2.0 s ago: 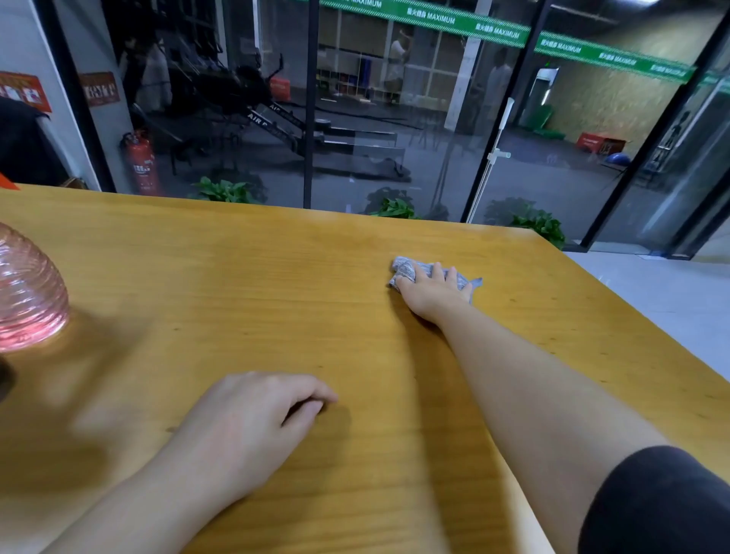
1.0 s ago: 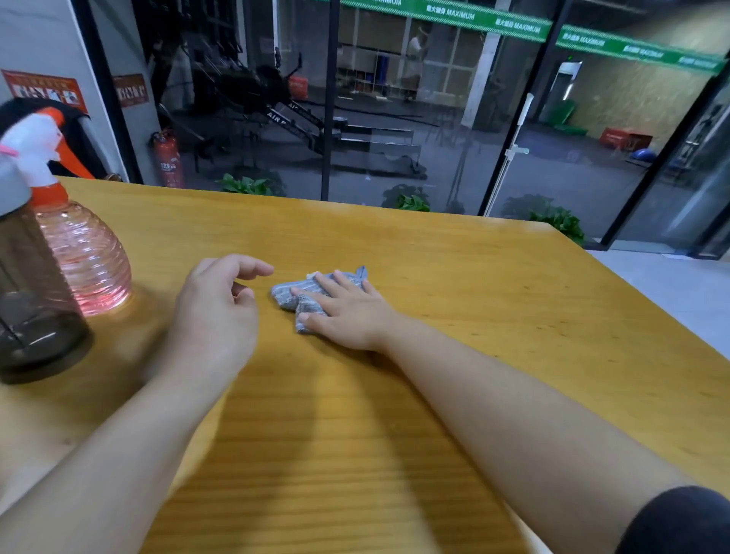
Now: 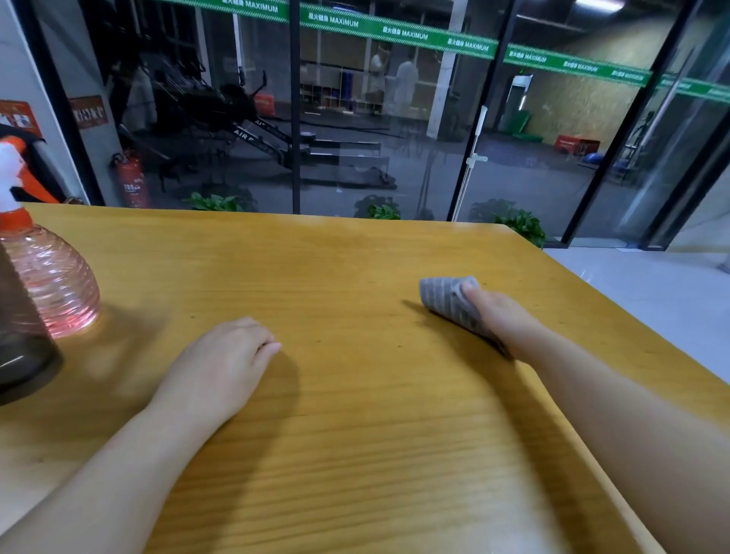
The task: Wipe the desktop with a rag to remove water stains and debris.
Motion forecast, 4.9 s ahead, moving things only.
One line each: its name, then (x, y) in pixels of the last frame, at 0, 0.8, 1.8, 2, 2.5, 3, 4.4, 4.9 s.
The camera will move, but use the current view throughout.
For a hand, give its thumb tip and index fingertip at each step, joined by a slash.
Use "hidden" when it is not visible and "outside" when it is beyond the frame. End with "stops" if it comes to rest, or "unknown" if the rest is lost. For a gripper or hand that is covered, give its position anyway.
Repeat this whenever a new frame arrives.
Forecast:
gray cleaning rag: (454, 304) (373, 300) (345, 387) (444, 370) (523, 331) (551, 321) (432, 285) (401, 313)
left hand: (277, 336)/(277, 346) (281, 335)/(292, 333) (300, 329)/(316, 312) (323, 350)/(342, 333) (322, 350)/(339, 336) (348, 370)/(365, 354) (365, 371)/(390, 357) (324, 363)/(337, 347)
right hand: (462, 280)/(459, 296) (353, 312)/(354, 290) (332, 415)/(320, 372) (434, 391)/(424, 351) (497, 334)/(508, 318) (532, 320)/(538, 312) (419, 293)/(424, 276) (398, 324)/(388, 300)

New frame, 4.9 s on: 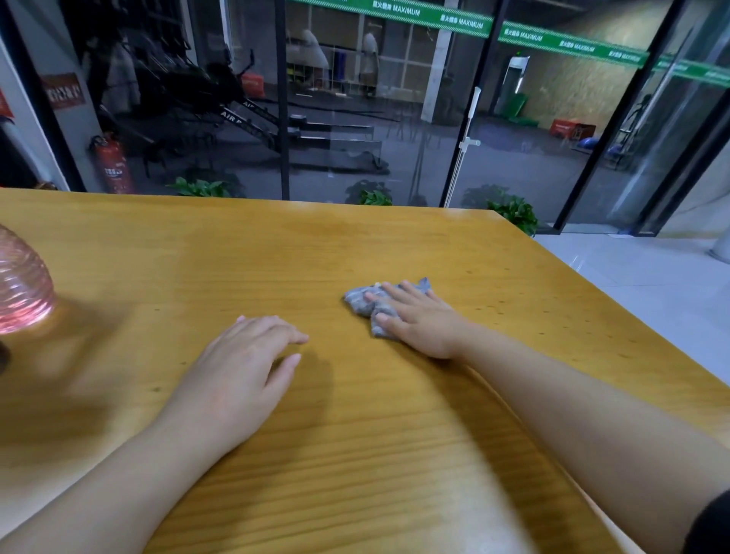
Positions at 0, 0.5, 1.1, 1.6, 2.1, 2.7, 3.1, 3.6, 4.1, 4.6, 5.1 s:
gray cleaning rag: (381, 303) (436, 254) (376, 232) (313, 245) (304, 307) (347, 291) (224, 313) (136, 403) (161, 521) (424, 375) (370, 318)
left hand: (294, 357)/(309, 340) (273, 336)/(285, 317) (266, 342)/(279, 338) (274, 335)/(286, 326) (265, 339)/(282, 315) (144, 386)/(170, 346) (79, 370)/(105, 331) (60, 360)/(99, 328) (119, 367)/(153, 339) (176, 409)/(205, 396) (162, 386)/(189, 385)
right hand: (377, 314)/(368, 289) (415, 255)/(430, 245) (363, 235)/(372, 226) (299, 253)/(304, 238) (299, 329)/(284, 300) (330, 291)/(338, 284) (201, 321)/(208, 298) (104, 439)/(97, 390) outside/(123, 500) (411, 388)/(414, 350) (344, 329)/(360, 303)

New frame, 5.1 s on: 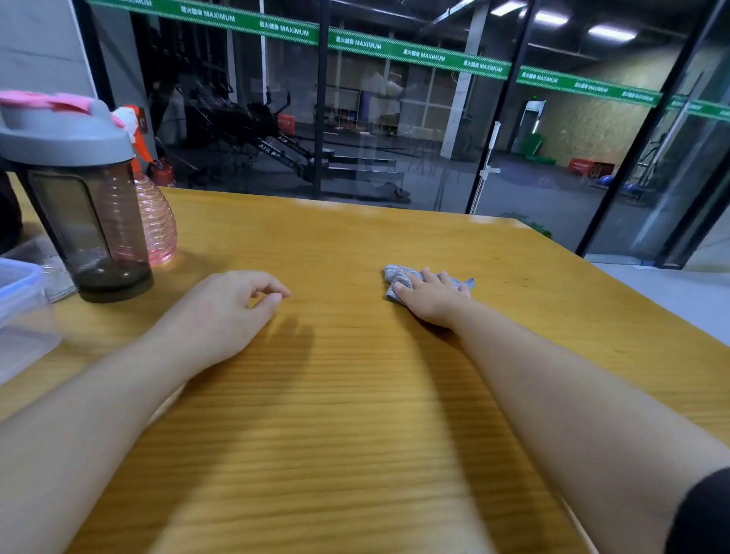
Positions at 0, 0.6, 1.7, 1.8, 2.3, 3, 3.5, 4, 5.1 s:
gray cleaning rag: (415, 280) (339, 290) (464, 350) (452, 373) (568, 400) (693, 354) (549, 319) (622, 356) (632, 304)
left hand: (278, 288)/(294, 291) (271, 280)/(289, 277) (356, 326)/(382, 312) (377, 331)/(405, 318) (543, 348)/(563, 330) (525, 366)/(547, 352) (518, 361)/(542, 349) (521, 365)/(548, 359) (512, 374)/(535, 359)
right hand: (396, 284)/(405, 270) (319, 300)/(322, 276) (445, 365)/(438, 329) (434, 395)/(421, 349) (558, 421)/(533, 374) (675, 349)/(675, 344) (535, 326)/(536, 307) (619, 364)/(615, 338) (630, 304)/(636, 300)

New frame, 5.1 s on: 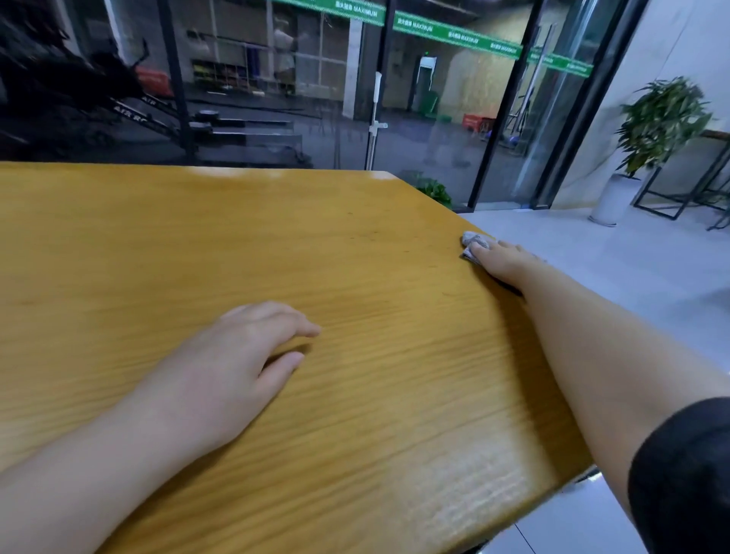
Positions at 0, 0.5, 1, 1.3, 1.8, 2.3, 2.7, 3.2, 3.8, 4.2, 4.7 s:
gray cleaning rag: (477, 244) (372, 239) (335, 339) (457, 301) (513, 292) (355, 286) (373, 368) (491, 259) (430, 224) (353, 213) (266, 240)
left hand: (308, 349)/(336, 325) (300, 331)/(321, 302) (277, 322)/(298, 292) (276, 327)/(297, 297) (278, 331)/(299, 301) (273, 327)/(285, 274) (268, 324)/(282, 277) (300, 333)/(315, 301) (292, 309)/(309, 290) (286, 296)/(307, 288) (180, 266)/(203, 236)
right hand: (472, 245)/(481, 240) (358, 246)/(365, 237) (329, 313)/(316, 336) (459, 248)/(436, 283) (494, 284)/(509, 284) (325, 300)/(343, 273) (366, 312)/(350, 352) (478, 249)/(484, 246) (416, 226)/(422, 217) (344, 218)/(347, 206) (254, 256)/(254, 234)

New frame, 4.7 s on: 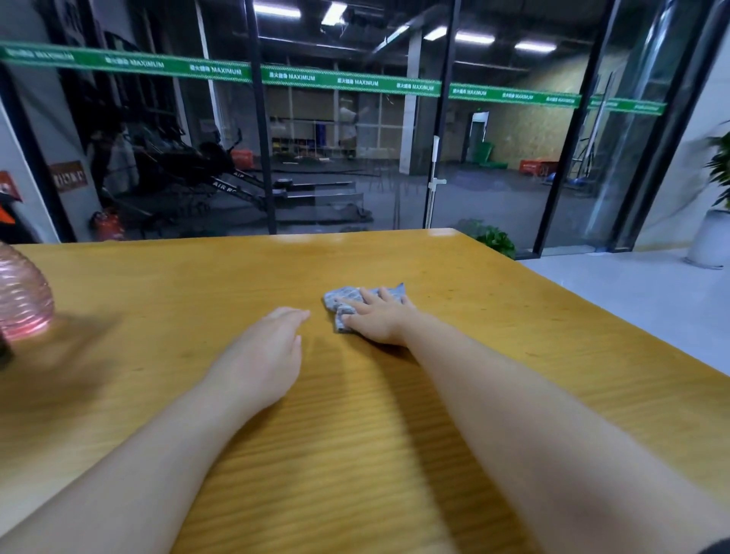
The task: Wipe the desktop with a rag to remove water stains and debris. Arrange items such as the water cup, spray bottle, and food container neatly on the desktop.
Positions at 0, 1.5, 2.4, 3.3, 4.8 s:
gray cleaning rag: (357, 303) (574, 366) (623, 388) hidden hidden
shaker cup with gray and pink lid: (5, 350) (5, 350) (5, 350) (5, 350) outside
left hand: (295, 327)/(310, 301) (362, 395)/(382, 380) (346, 388)/(366, 372) outside outside
right hand: (343, 315)/(342, 295) (553, 371)/(554, 347) (481, 345)/(488, 306) (134, 327)/(155, 299) outside/(39, 249)

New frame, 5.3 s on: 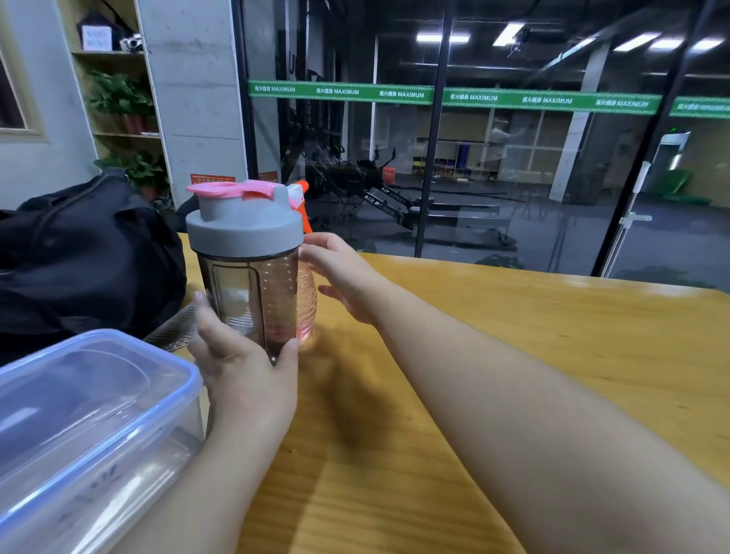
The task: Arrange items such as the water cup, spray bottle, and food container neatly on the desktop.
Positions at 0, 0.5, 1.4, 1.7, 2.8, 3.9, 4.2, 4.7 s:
pink spray bottle: (306, 288) (306, 286) (575, 327) outside outside outside outside outside
shaker cup with gray and pink lid: (251, 278) (244, 279) (343, 297) (447, 313) (658, 329) (674, 329) stops
left hand: (291, 339)/(199, 290) (286, 339)/(191, 296) (379, 366)/(306, 287) (495, 394)/(412, 297) (710, 406)/(620, 312) (718, 412)/(638, 328) stops
right hand: (290, 253)/(303, 240) (269, 267)/(299, 237) (544, 290)/(557, 279) (689, 312)/(709, 304) outside outside outside outside

